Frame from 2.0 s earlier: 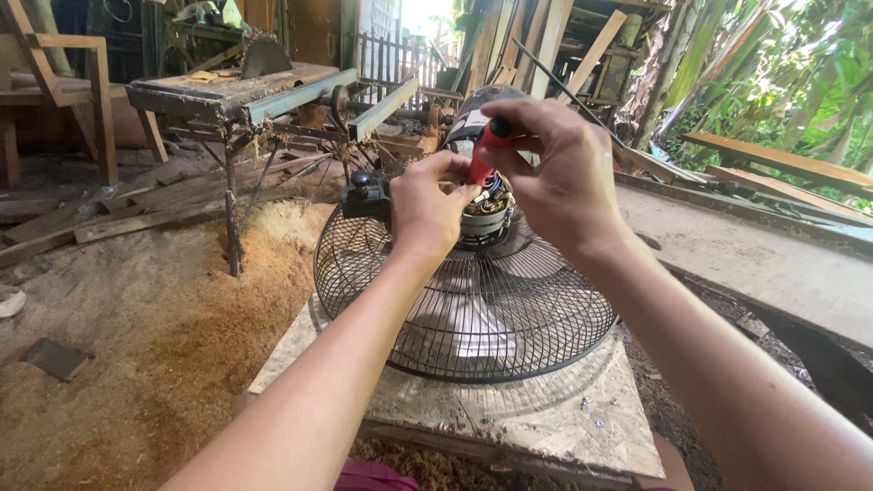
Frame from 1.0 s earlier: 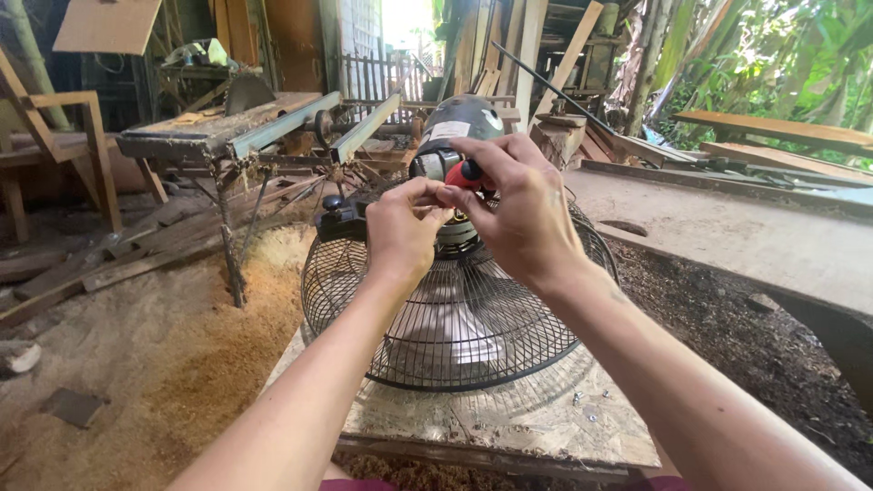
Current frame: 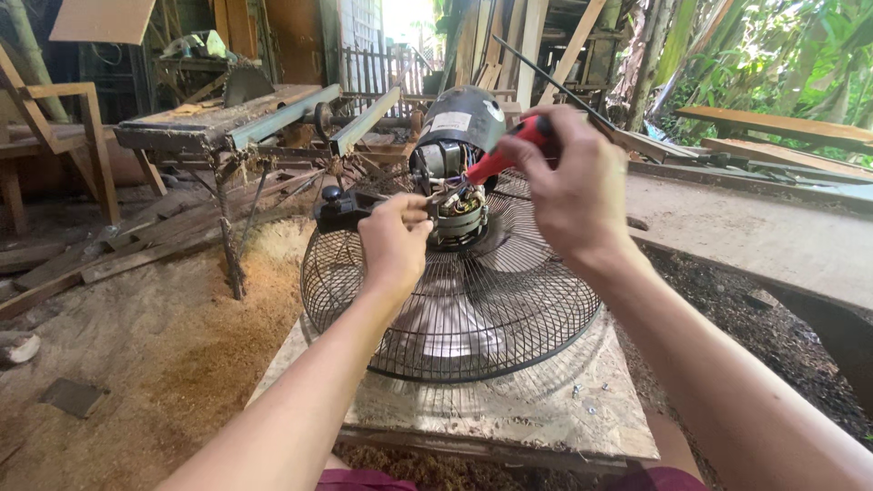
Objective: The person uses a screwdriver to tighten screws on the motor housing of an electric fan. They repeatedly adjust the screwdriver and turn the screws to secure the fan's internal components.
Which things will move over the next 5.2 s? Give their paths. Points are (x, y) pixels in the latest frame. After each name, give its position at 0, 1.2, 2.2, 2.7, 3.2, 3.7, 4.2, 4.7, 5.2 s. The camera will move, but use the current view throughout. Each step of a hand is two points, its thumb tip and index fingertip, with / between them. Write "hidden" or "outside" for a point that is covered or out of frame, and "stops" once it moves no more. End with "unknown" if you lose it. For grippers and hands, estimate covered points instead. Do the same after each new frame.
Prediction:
red-handled screwdriver: (487, 165) (497, 300) (497, 300) (498, 299) (498, 298) (499, 298) (495, 280) (518, 212) (511, 197)
left hand: (428, 220)/(425, 198) (428, 221)/(426, 225) (434, 221)/(423, 222) (419, 210)/(416, 212) (422, 215)/(422, 218) (425, 214)/(420, 216) (434, 218)/(417, 221) (430, 217)/(424, 217) (421, 225)/(426, 215)
right hand: (511, 139)/(521, 134) (511, 234)/(495, 255) (509, 233)/(494, 256) (511, 233)/(495, 253) (513, 232)/(496, 256) (512, 232)/(496, 257) (516, 213)/(502, 247) (550, 139)/(545, 160) (525, 126)/(535, 141)

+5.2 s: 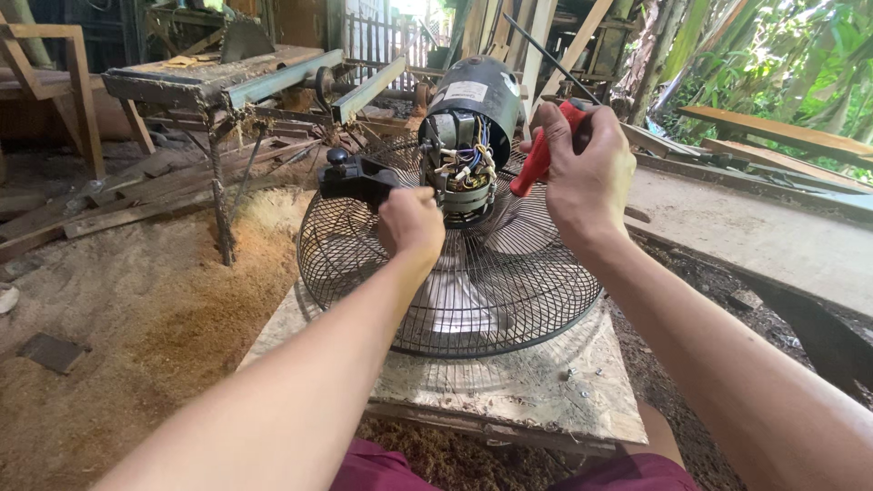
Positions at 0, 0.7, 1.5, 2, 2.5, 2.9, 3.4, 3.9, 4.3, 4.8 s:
red-handled screwdriver: (527, 177) (503, 146) (463, 131) (466, 131) (469, 131) (461, 130) (464, 130) (462, 130) stops
right hand: (551, 103)/(557, 121) (513, 83)/(530, 89) (455, 77)/(482, 67) (463, 84)/(488, 71) (466, 85)/(497, 75) (458, 83)/(483, 70) (466, 71)/(483, 74) (458, 83)/(487, 80) (486, 80)/(481, 49) (474, 86)/(470, 34)

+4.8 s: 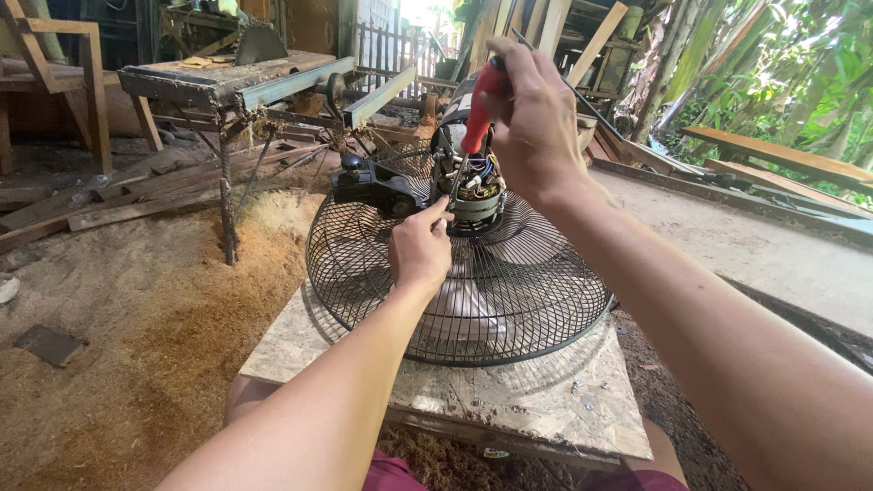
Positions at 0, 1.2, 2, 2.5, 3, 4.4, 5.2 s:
right hand: (493, 96)/(493, 46) (477, 101)/(483, 54) (512, 96)/(491, 48) (488, 95)/(477, 50) (485, 83)/(476, 47) (471, 90)/(472, 56) (464, 91)/(462, 50)

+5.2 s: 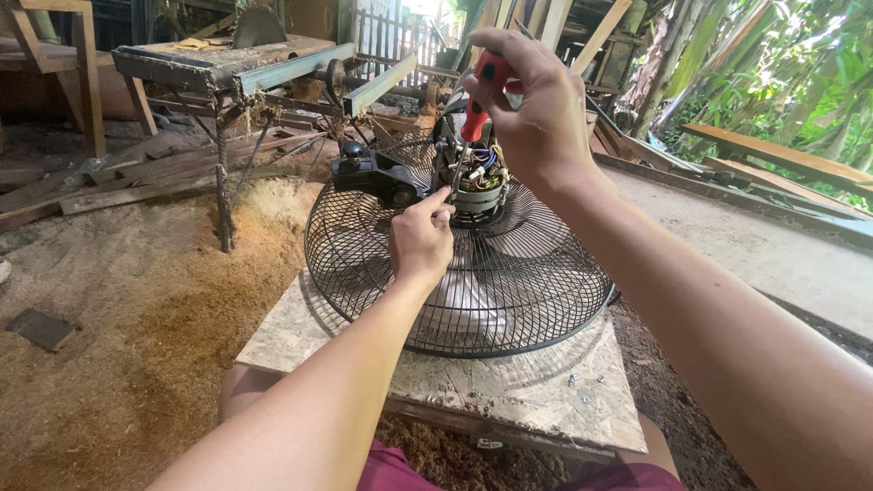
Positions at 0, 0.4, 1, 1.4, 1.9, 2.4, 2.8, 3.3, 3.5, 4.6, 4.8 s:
right hand: (472, 82)/(471, 39) (507, 80)/(506, 42) (504, 73)/(495, 22) (501, 73)/(480, 20) (485, 70)/(464, 23) (485, 70)/(486, 9) (486, 68)/(476, 13) (487, 71)/(475, 24) (485, 84)/(484, 37) (498, 106)/(494, 52) (506, 108)/(521, 73)

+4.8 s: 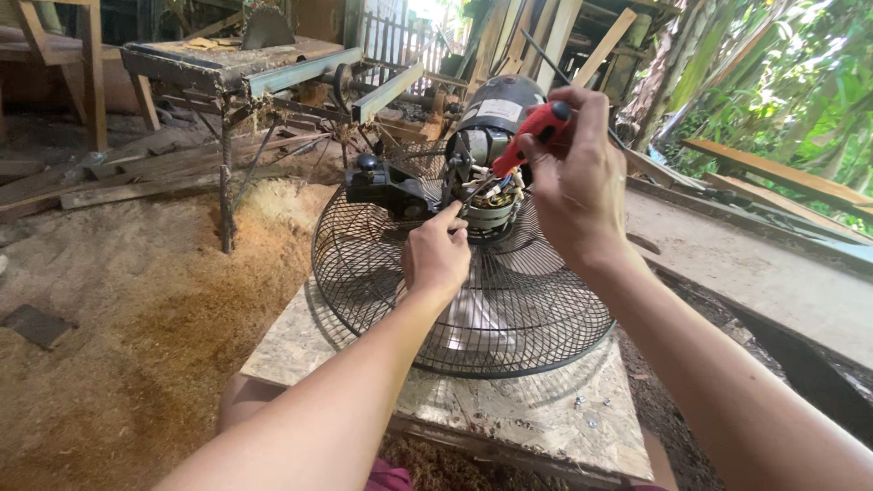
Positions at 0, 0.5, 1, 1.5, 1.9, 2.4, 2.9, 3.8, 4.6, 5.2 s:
red-handled screwdriver: (507, 161) (512, 157) (516, 154) (517, 153) (523, 158) (525, 157) (533, 152) (527, 160) (521, 161) (511, 165)
left hand: (462, 232)/(459, 203) (462, 219)/(463, 203) (459, 209)/(463, 206) (462, 216)/(455, 206) (464, 224)/(455, 207) (458, 225)/(452, 211) (460, 227)/(454, 210) (463, 223)/(462, 220) (464, 220)/(464, 214) (455, 215)/(450, 207)
right hand: (534, 132)/(554, 99) (549, 135)/(570, 71) (550, 120)/(562, 82) (539, 123)/(562, 69) (547, 138)/(558, 85) (532, 141)/(544, 76) (533, 146)/(553, 76) (544, 144)/(544, 79) (517, 133)/(539, 78) (511, 144)/(534, 101)

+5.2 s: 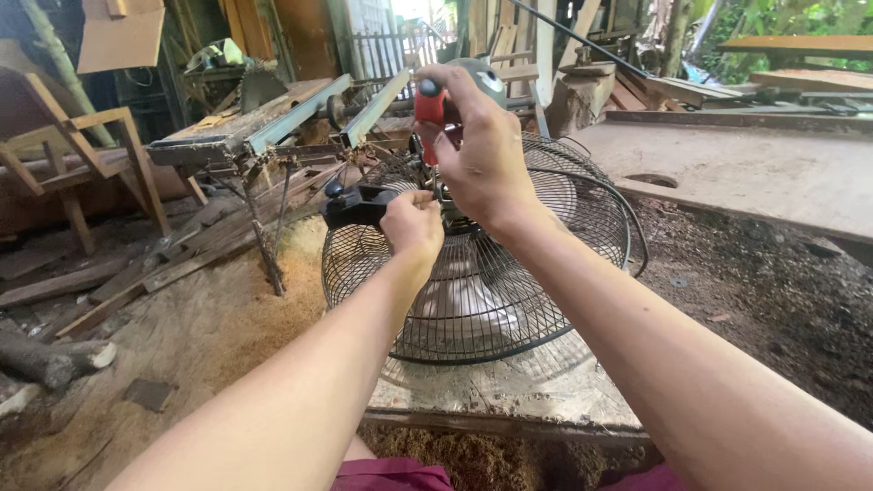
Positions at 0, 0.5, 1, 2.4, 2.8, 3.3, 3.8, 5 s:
red-handled screwdriver: (430, 147) (426, 145) (431, 147) (431, 146) (429, 142) (475, 148) (480, 228) (494, 260)
right hand: (422, 128)/(424, 82) (418, 131)/(410, 69) (425, 128)/(421, 75) (440, 133)/(420, 74) (438, 128)/(417, 68) (485, 99)/(505, 41) (501, 192)/(527, 163) (503, 216)/(507, 204)

